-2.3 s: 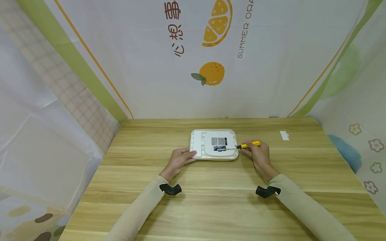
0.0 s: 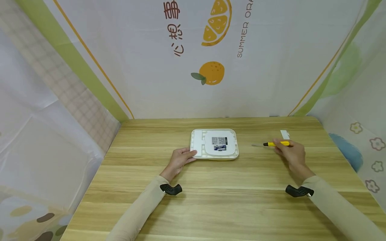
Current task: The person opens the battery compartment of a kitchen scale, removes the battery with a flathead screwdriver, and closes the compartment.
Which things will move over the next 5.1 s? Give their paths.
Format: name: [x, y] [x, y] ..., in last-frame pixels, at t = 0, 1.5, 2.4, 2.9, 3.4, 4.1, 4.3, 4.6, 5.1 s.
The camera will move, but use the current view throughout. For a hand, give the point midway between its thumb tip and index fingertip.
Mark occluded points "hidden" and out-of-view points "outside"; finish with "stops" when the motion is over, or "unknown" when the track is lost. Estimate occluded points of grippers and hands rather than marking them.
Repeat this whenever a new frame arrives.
small dark battery: [220, 147] [220, 147] [220, 147] [220, 147] [220, 147] [236, 134] [244, 132] [247, 137] [246, 140]
right hand: [272, 141] [262, 140] [223, 146] [221, 147] [221, 147] [237, 135] [245, 133] [247, 137] [247, 141]

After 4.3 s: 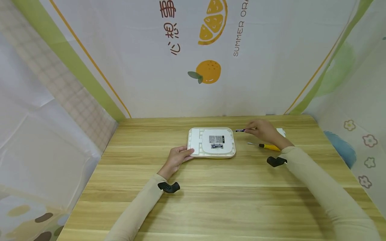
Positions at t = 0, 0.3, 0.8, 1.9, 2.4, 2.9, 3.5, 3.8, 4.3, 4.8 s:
small dark battery: [241, 131] [243, 135] [242, 138] stops
small dark battery: [217, 146] [217, 146] [217, 146] [217, 146] [217, 146] [216, 146] [215, 146] [216, 145] [225, 134] [243, 134]
right hand: [242, 132] [244, 135] [243, 140] [241, 129] [220, 140] [213, 147] [213, 148] [213, 148] [222, 137] [240, 136]

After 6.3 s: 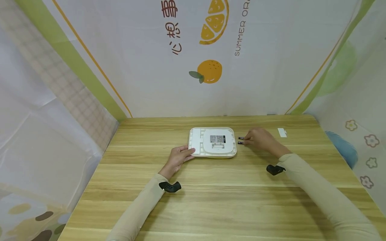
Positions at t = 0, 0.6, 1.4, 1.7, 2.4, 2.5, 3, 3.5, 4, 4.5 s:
white battery cover: [282, 133] [282, 133] [281, 133] [284, 133] [282, 123] [280, 121] [262, 119] [237, 127] [220, 141] [217, 146]
right hand: [242, 143] [265, 124] [284, 131] [286, 132] [284, 120] [282, 119] [262, 119] [238, 129] [220, 144] [214, 149]

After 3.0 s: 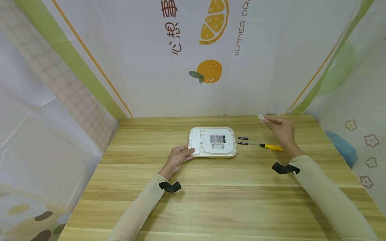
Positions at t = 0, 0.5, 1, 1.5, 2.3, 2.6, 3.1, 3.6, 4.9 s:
white battery cover: [262, 119] [237, 127] [220, 141] [216, 146] stops
right hand: [262, 119] [238, 129] [220, 144] [214, 149] [213, 149] [214, 149] [216, 150] [216, 150] [229, 151]

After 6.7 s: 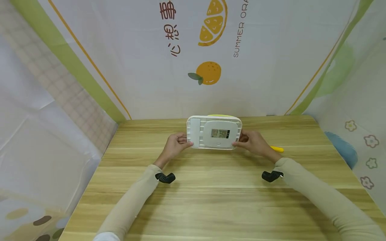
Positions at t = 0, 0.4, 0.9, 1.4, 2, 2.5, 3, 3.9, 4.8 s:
yellow and white kitchen scale: [214, 133] [216, 139] [216, 148] [215, 152] [214, 154] [214, 155] [214, 155] [213, 158] [213, 159]
right hand: [231, 142] [234, 143] [235, 143] [235, 144] [236, 146] [236, 147] [236, 148] [236, 151] [236, 151]

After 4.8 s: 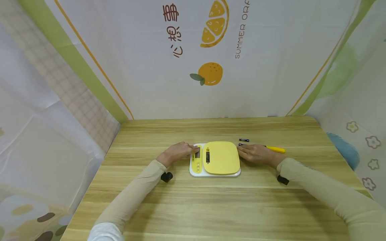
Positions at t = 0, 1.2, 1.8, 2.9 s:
left hand: [192, 153] [193, 151] [193, 152] [189, 162]
right hand: [237, 152] [233, 173] [233, 174] [230, 151]

